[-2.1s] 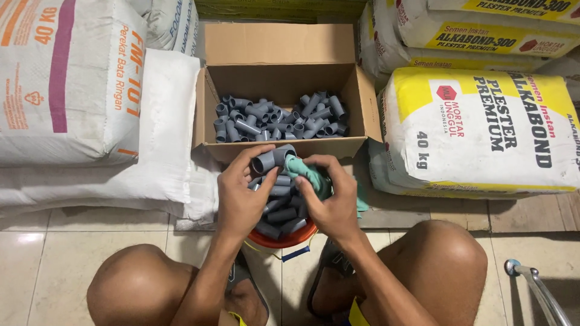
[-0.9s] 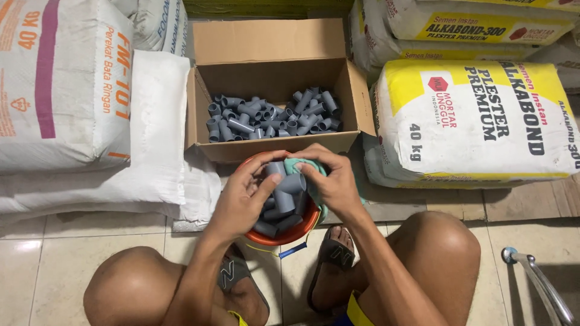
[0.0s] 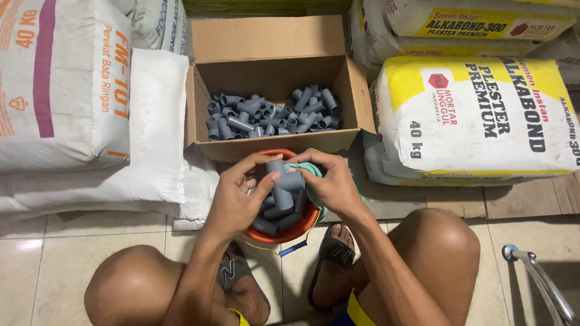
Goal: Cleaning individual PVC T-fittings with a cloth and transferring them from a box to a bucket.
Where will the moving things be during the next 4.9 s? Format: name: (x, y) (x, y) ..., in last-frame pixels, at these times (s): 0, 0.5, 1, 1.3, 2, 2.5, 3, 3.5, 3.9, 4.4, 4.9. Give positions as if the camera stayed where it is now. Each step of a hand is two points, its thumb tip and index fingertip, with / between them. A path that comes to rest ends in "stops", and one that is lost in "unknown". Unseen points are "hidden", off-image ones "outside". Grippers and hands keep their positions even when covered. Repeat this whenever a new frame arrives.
green cloth: (310, 174) (307, 169) (369, 161) (364, 164) (356, 165) (355, 165) (353, 164) stops
gray PVC T-fitting: (283, 183) (280, 178) (262, 178) (276, 195) hidden hidden hidden hidden hidden hidden hidden
left hand: (280, 176)/(281, 160) (278, 185)/(280, 162) (263, 188)/(266, 165) (277, 204)/(278, 190) (271, 203)/(279, 187) (270, 206)/(270, 184) (269, 211)/(275, 195) (265, 204)/(267, 197) (267, 198)/(267, 189) (259, 193)/(260, 182) (270, 202)/(270, 187)
right hand: (293, 172)/(288, 164) (295, 169)/(293, 161) (422, 121)/(422, 118) (400, 119)/(403, 115) (383, 121)/(386, 117) (382, 121)/(385, 116) (379, 121)/(380, 118) stops

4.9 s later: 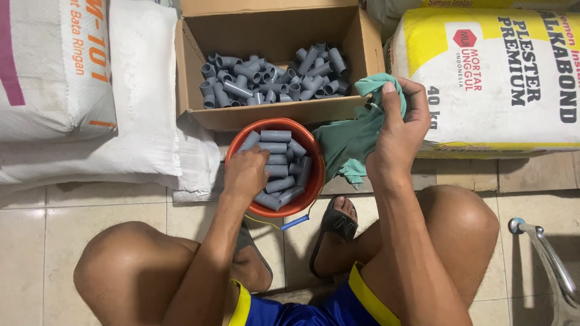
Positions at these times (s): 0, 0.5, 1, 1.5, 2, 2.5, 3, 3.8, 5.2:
green cloth: (353, 134) (363, 129) (358, 107) (354, 113) (303, 133) (293, 156) (318, 157) (303, 161) (302, 150)
gray PVC T-fitting: hidden hidden hidden (274, 51) (250, 128) (256, 150) (249, 152) (267, 169) (272, 165)
left hand: (266, 174)/(266, 158) (266, 125)/(261, 116) (259, 82)/(240, 64) (280, 70)/(262, 30) (272, 164)/(236, 99) (275, 186)/(259, 116) (258, 194)/(249, 123) (278, 203)/(267, 131) (279, 194)/(266, 127)
right hand: (387, 85)/(388, 80) (404, 76)/(405, 73) (382, 69)/(386, 68) (377, 73)/(380, 68) (293, 132)/(292, 114) (271, 154)/(268, 138) (260, 184)/(258, 175) (276, 157)/(271, 149) (279, 142)/(278, 134)

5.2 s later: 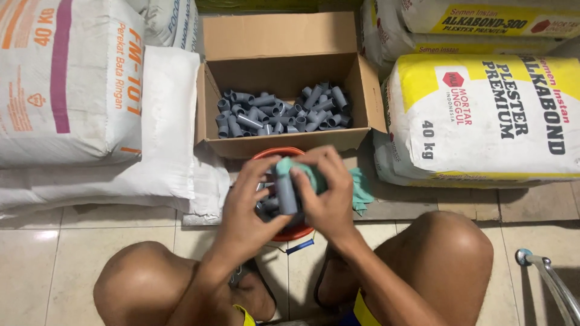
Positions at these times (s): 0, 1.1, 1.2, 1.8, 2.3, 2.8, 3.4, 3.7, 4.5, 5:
green cloth: (313, 177) (317, 179) (317, 181) (332, 184) (296, 179) (308, 185) (338, 184) (349, 188) (307, 180) (332, 184)
gray PVC T-fitting: (286, 190) (291, 200) (292, 194) (279, 171) (290, 183) (281, 175) (290, 180) (295, 184) (282, 181) (276, 171)
left hand: (292, 216)/(282, 158) (296, 232)/(291, 167) (298, 227)/(287, 161) (298, 204)/(264, 146) (300, 213)/(283, 157) (299, 206)/(273, 153) (301, 206)/(284, 154) (300, 216)/(277, 143) (298, 202)/(284, 158) (291, 193)/(275, 150)
right hand: (293, 170)/(292, 164) (303, 173)/(300, 162) (302, 177)/(300, 168) (280, 199)/(278, 195) (296, 178)/(292, 172) (297, 179)/(291, 171) (309, 168)/(293, 152) (320, 163)/(298, 162) (299, 179)/(288, 169) (293, 182)/(286, 171)

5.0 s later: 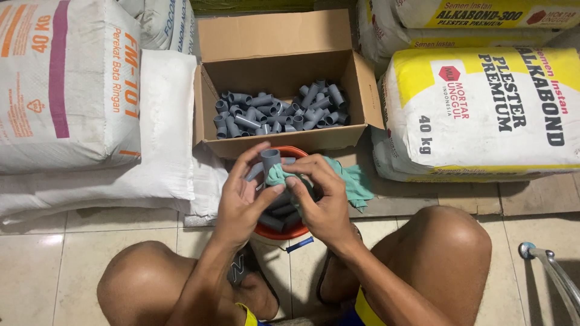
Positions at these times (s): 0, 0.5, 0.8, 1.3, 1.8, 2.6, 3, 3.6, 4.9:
green cloth: (326, 179) (336, 181) (339, 181) (338, 181) (345, 182) (330, 182) (335, 183) stops
gray PVC T-fitting: (271, 168) (279, 173) (283, 177) (269, 168) (279, 172) (283, 178) (281, 178) (278, 176) (281, 162)
left hand: (286, 189)/(269, 147) (293, 197)/(275, 152) (295, 199)/(274, 157) (283, 188)/(259, 158) (290, 189)/(268, 160) (301, 196)/(279, 164) (298, 191)/(278, 168) (298, 194)/(283, 164) (294, 181)/(277, 149)
right hand: (288, 179)/(280, 168) (298, 167)/(295, 158) (301, 165)/(294, 155) (288, 182)/(282, 171) (297, 170)/(292, 162) (304, 163)/(298, 152) (300, 173)/(295, 166) (297, 174)/(293, 170) (295, 181)/(291, 173)

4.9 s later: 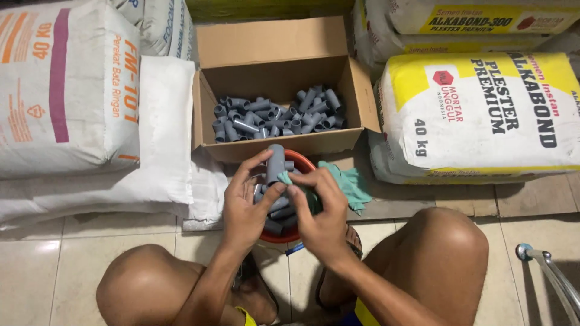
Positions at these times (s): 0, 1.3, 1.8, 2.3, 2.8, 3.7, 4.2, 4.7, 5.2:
green cloth: (332, 185) (342, 186) (335, 185) (318, 183) (331, 187) (307, 180) (331, 191) (325, 182) (328, 188)
gray PVC T-fitting: (276, 166) (273, 175) (260, 173) (276, 172) (267, 170) (260, 174) (253, 183) (250, 180) (262, 143)
left hand: (290, 184)/(273, 153) (259, 182)/(268, 159) (247, 185)/(255, 148) (274, 184)/(273, 153) (259, 172)/(257, 168) (279, 185)/(268, 162) (253, 179)/(253, 149) (258, 168)/(251, 140) (258, 148)/(255, 141)
right hand: (291, 184)/(287, 176) (291, 179)/(291, 175) (279, 186)/(276, 171) (289, 173)/(287, 160) (283, 171)/(282, 165) (291, 159)/(284, 149) (257, 177)/(249, 171) (253, 156)/(249, 153) (281, 149)/(276, 142)

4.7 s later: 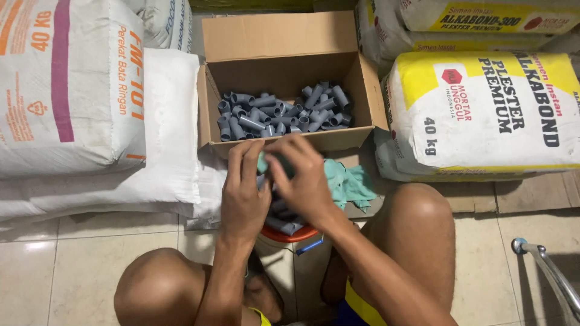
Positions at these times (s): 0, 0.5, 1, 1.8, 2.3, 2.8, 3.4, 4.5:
green cloth: (339, 183) (341, 189) (345, 187) (348, 197) (351, 202) (349, 194) (348, 196) (349, 188)
gray PVC T-fitting: (262, 179) (273, 142) (273, 140) (275, 152) (288, 168) (281, 159) (290, 163) (277, 158)
left hand: (269, 167)/(265, 139) (269, 146)/(266, 139) (276, 158)/(263, 127) (275, 163)/(267, 142) (286, 169)/(280, 151) (276, 161)/(268, 142) (294, 169)/(285, 152) (268, 148)/(276, 145)
right hand: (266, 155)/(262, 152) (293, 149)/(289, 141) (288, 157)/(286, 148) (285, 179)/(282, 171) (306, 155)/(304, 151) (295, 168)/(292, 169) (307, 150)/(306, 144) (289, 162)/(288, 154)

